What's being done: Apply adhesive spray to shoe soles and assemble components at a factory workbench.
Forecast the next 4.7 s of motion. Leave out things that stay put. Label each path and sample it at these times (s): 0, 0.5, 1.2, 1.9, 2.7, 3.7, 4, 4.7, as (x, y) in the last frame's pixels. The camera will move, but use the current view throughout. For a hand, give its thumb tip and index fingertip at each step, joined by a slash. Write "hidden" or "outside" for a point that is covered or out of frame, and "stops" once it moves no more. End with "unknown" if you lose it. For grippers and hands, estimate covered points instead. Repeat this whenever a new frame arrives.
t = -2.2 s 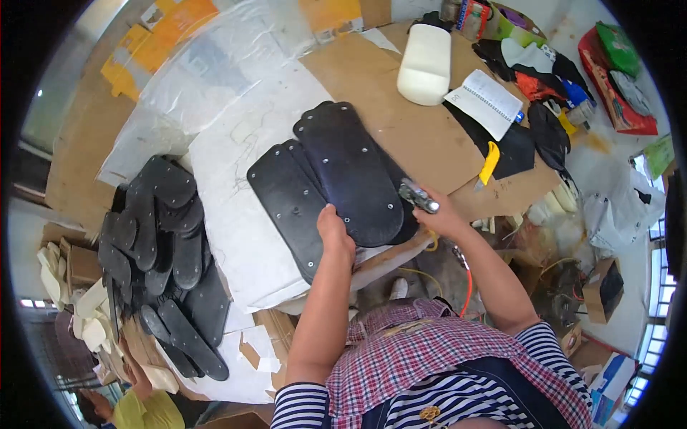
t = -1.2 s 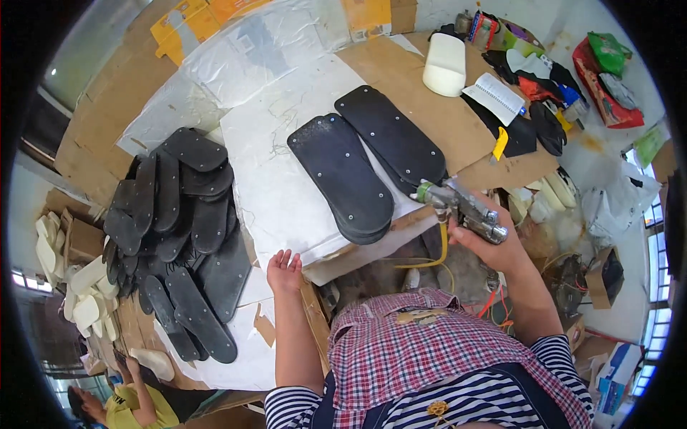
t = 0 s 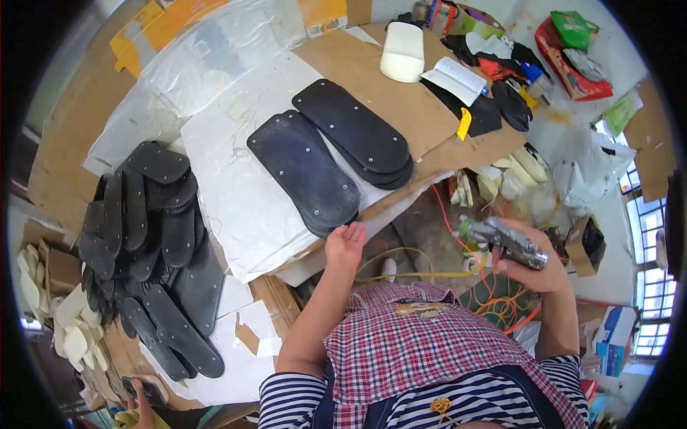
metal spray gun: (505, 241) (491, 207) (504, 241) (480, 161) (535, 223) (411, 145) (417, 150) (413, 181)
black oblong studded panel: (304, 169) (304, 169) (298, 170) (97, 218) stops
black oblong studded panel: (351, 125) (351, 125) (351, 125) (351, 125) (351, 125) (350, 127) (349, 128) (122, 194)
left hand: (343, 227)/(350, 223) (301, 228)/(302, 226) (272, 178)/(278, 176) (187, 244)/(198, 234) (317, 181)/(320, 180) (352, 173)/(349, 171) (336, 165)/(343, 162) (129, 252)/(141, 250)
right hand: (499, 268)/(492, 224) (483, 238)/(476, 192) (502, 269)/(495, 227) (473, 188)/(472, 157) (533, 242)/(526, 206) (410, 157)/(408, 140) (417, 162)/(414, 144) (410, 205)/(404, 167)

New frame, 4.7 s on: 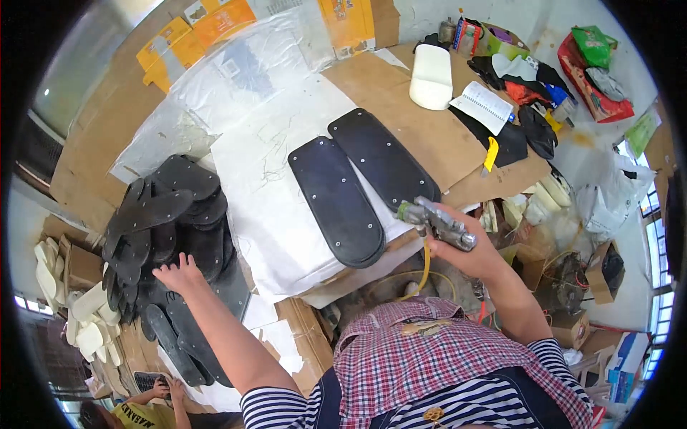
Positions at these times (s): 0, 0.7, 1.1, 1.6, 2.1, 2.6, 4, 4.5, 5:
metal spray gun: (438, 223) (482, 260) (492, 311) (496, 292) (458, 250) (454, 246) (484, 210) (536, 247) (552, 259)
black oblong studded panel: (150, 211) (144, 226) stops
black oblong studded panel: (336, 201) (336, 201) (336, 201) (336, 201) (334, 201) (337, 196) (128, 240) stops
left hand: (157, 267)/(168, 265) (253, 281)/(260, 277) (274, 274)/(279, 271) (318, 246)/(321, 243) (328, 246)/(331, 238) (338, 237)/(338, 233) (278, 241)/(284, 236) (327, 221)/(333, 217) (364, 198)/(365, 197)
right hand: (434, 247)/(430, 209) (472, 285)/(471, 245) (487, 332)/(481, 296) (494, 313)/(489, 269) (453, 270)/(451, 239) (450, 266)/(448, 235) (477, 228)/(476, 196) (527, 265)/(530, 231) (542, 278)/(542, 243)

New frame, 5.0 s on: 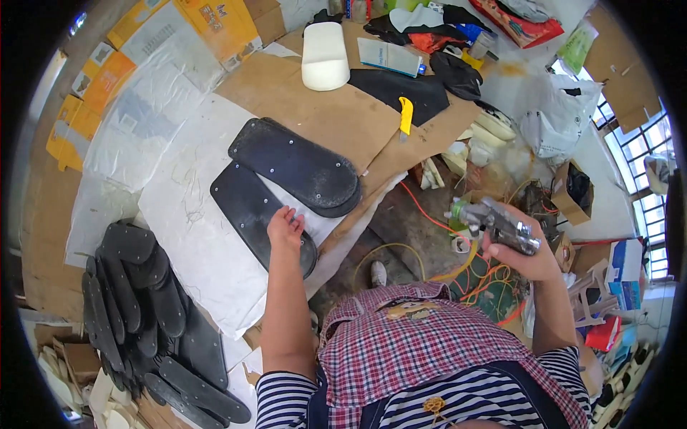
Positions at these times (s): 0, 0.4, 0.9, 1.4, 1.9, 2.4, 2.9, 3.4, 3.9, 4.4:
metal spray gun: (496, 224) (387, 164) (363, 167) (381, 187) (323, 225) (346, 241) (425, 306) (446, 276) (427, 259) (385, 258)
black oblong studded panel: (294, 163) (292, 165) (292, 168) (275, 193) (101, 282) (91, 272) stops
black oblong studded panel: (255, 214) (255, 214) (255, 214) (255, 214) (255, 214) (255, 214) (255, 214) (255, 214) (246, 219) (82, 282)
left hand: (284, 207)/(286, 205) (297, 200)/(298, 201) (296, 201)/(301, 201) (252, 215)/(261, 214) (140, 334)/(144, 319) (220, 321)/(227, 313) (232, 322)/(237, 317) (285, 285)/(292, 281) (238, 271)/(242, 262) (96, 346)/(94, 319)
right hand: (489, 251)/(480, 208) (386, 182)/(381, 161) (365, 180)/(359, 160) (381, 201)/(377, 175) (329, 248)/(316, 213) (346, 271)/(335, 230) (423, 324)/(406, 291) (443, 308)/(428, 271) (428, 290)/(415, 247) (389, 289)/(374, 247)

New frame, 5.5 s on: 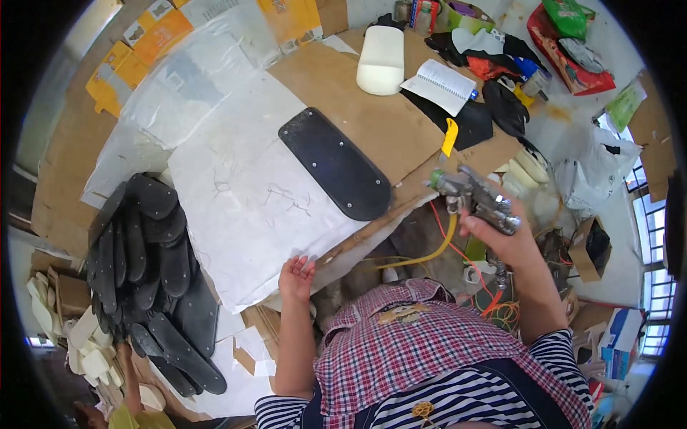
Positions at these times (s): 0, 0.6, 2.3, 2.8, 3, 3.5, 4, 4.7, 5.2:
metal spray gun: (476, 197) (501, 254) (423, 193) (384, 173) (379, 154) (379, 161) stops
black oblong studded panel: (335, 164) (335, 164) (190, 184) (98, 292) (98, 292) hidden hidden hidden hidden
left hand: (286, 260)/(295, 258) (315, 249)/(322, 248) (170, 254)/(171, 245) (225, 322)/(232, 322) (270, 370)/(278, 371) outside outside (450, 418)/(448, 415) (438, 409)/(437, 404)
right hand: (469, 226)/(465, 187) (497, 284)/(493, 240) (428, 213)/(424, 196) (393, 186)/(386, 164) (380, 161)/(372, 136) (310, 187)/(294, 174) (282, 358)/(267, 359) (298, 418)/(294, 422) (314, 411)/(306, 409)

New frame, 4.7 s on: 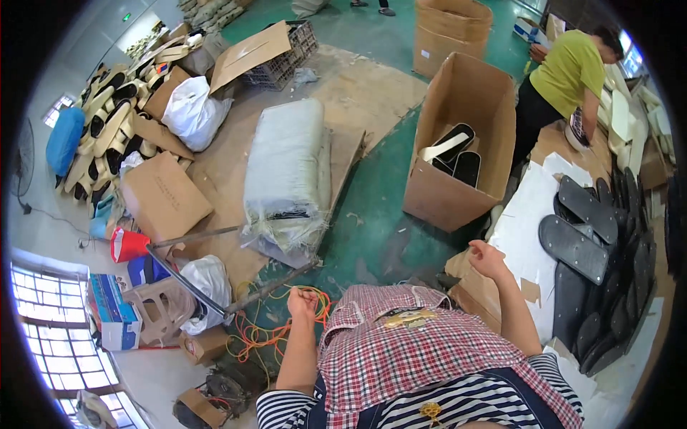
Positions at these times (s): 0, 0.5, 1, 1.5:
left hand: (292, 285)/(299, 293) (300, 262)/(305, 271) (369, 228)/(365, 238) (413, 283)/(403, 291)
right hand: (471, 257)/(471, 244) (455, 269)/(460, 259) (453, 362)/(462, 359) outside

